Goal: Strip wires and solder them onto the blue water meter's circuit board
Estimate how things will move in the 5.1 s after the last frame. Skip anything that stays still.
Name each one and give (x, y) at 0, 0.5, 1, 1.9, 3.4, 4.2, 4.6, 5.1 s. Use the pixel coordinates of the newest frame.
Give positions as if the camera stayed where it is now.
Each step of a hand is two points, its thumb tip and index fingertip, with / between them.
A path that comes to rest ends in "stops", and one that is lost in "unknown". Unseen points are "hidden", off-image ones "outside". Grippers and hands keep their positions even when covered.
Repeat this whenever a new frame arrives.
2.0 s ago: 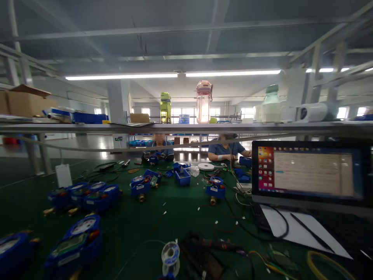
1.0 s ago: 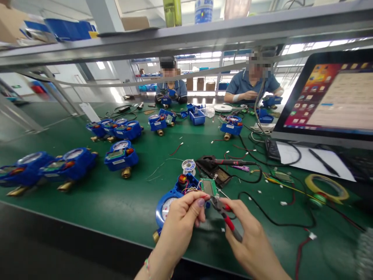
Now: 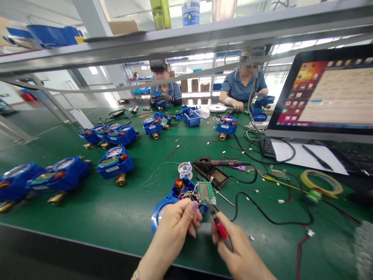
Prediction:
red-handled cutting pliers: (218, 223) (207, 224) (225, 210) (217, 225) (204, 227) (232, 220) (220, 231) (221, 231)
red and black wire pair: (198, 205) (189, 196) (186, 192) (190, 201) (186, 205) (191, 191) (206, 202) (206, 204)
left hand: (198, 198)/(202, 216) (180, 192)/(186, 214) (179, 184)/(178, 204) (184, 189)/(177, 210) (180, 192)/(180, 216) (189, 191)/(192, 216) (205, 203)/(206, 227) (206, 203)/(206, 228)
right hand: (216, 241)/(213, 236) (205, 257)/(201, 240) (215, 245)/(217, 226) (228, 264)/(207, 234) (203, 253)/(201, 239) (230, 255)/(215, 229) (232, 270)/(210, 242) (231, 264)/(211, 246)

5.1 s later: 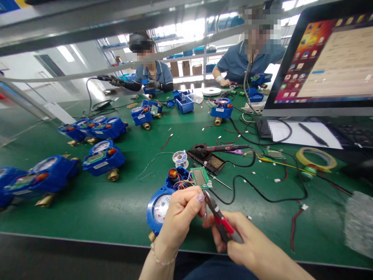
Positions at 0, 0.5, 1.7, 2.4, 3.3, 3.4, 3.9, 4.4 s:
red-handled cutting pliers: (219, 219) (215, 214) (214, 205) (224, 203) (216, 210) stops
red and black wire pair: (202, 194) (197, 188) (188, 179) (200, 179) (193, 183) (192, 183) (188, 184) (191, 183)
left hand: (202, 193)/(203, 218) (192, 181)/(198, 189) (176, 171)/(182, 176) (193, 173)/(200, 190) (178, 171)/(183, 192) (178, 172)/(184, 194) (178, 178)/(192, 194) (177, 177)/(195, 192)
right hand: (231, 251)/(210, 234) (223, 244)/(216, 232) (218, 236)/(213, 220) (228, 234)/(222, 219) (219, 241)/(205, 220) (219, 240)/(206, 220) (219, 241)/(212, 228) (220, 237)/(214, 224)

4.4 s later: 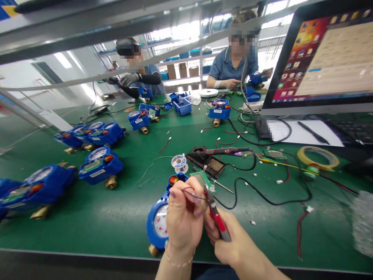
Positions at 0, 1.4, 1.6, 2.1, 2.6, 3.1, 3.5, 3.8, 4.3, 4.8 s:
red-handled cutting pliers: (216, 215) (240, 218) (225, 225) (219, 225) (216, 223) (218, 222) (218, 220) (218, 219) (264, 200) (295, 200)
red and black wire pair: (190, 193) (188, 201) (193, 205) (193, 208) (190, 206) (191, 206) (191, 205) (192, 205) (184, 208) (148, 210)
left hand: (174, 187)/(195, 202) (170, 194)/(187, 215) (176, 202)/(192, 221) (177, 203)/(192, 223) (173, 204)/(189, 223) (176, 203)/(192, 222) (176, 201)/(192, 220) (179, 201)/(193, 220) (178, 218)/(189, 223) (151, 213)/(155, 215)
right hand: (223, 248)/(216, 234) (250, 252)/(231, 227) (241, 265)/(212, 236) (234, 258)/(213, 241) (231, 256)/(211, 240) (233, 255)/(212, 239) (230, 251)/(215, 239) (226, 245)/(216, 241) (267, 209)/(267, 198) (218, 163)/(217, 159)

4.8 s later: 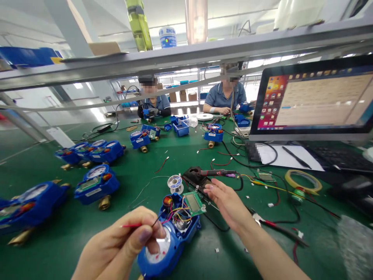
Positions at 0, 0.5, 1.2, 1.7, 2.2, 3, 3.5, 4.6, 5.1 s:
black soldering iron: (217, 173) (262, 180) (235, 231) (253, 206) (253, 212) (220, 225) (232, 230) hidden hidden
red and black wire pair: (146, 226) (174, 223) (186, 237) (180, 230) (188, 223) (187, 223) (188, 238) (193, 232) (188, 240)
green circuit board with LCD: (194, 203) (194, 203) (194, 203) (194, 203) (194, 203) (193, 200) (199, 207) (204, 220) (204, 220)
left hand: (148, 228)/(151, 232) (176, 220)/(175, 227) (189, 240)/(184, 258) (175, 221)/(172, 234) (184, 210)/(181, 222) (183, 206)/(180, 217) (193, 227)/(187, 241) (192, 241)/(195, 245) (189, 236)/(188, 248)
right hand: (209, 184)/(209, 180) (242, 170)/(248, 177) (226, 214)/(221, 215) (233, 196)/(236, 198) (240, 205)/(242, 195) (203, 213)/(209, 204) (210, 219)/(220, 207) unknown

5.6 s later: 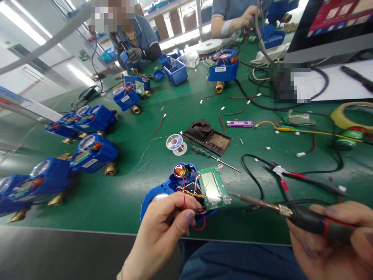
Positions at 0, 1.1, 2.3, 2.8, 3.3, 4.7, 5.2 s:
black soldering iron: (309, 220) (269, 154) hidden hidden (293, 169) (217, 124) (226, 122)
red and black wire pair: (192, 213) (138, 214) (190, 195) (195, 206) (196, 209) (209, 176) (209, 176)
left hand: (193, 210)/(197, 216) (124, 221)/(124, 213) (187, 197)/(194, 197) (194, 205)/(195, 210) (196, 210)/(196, 220) unknown
right hand: (356, 221)/(331, 220) (245, 147)/(245, 141) unknown

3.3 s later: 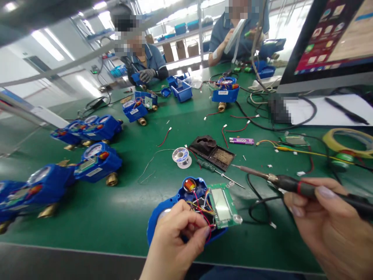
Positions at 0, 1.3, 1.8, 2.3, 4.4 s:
black soldering iron: (297, 187) (226, 141) (234, 140) stops
red and black wire pair: (206, 225) (217, 191) stops
right hand: (310, 186)/(310, 184) (214, 149)/(214, 153) unknown

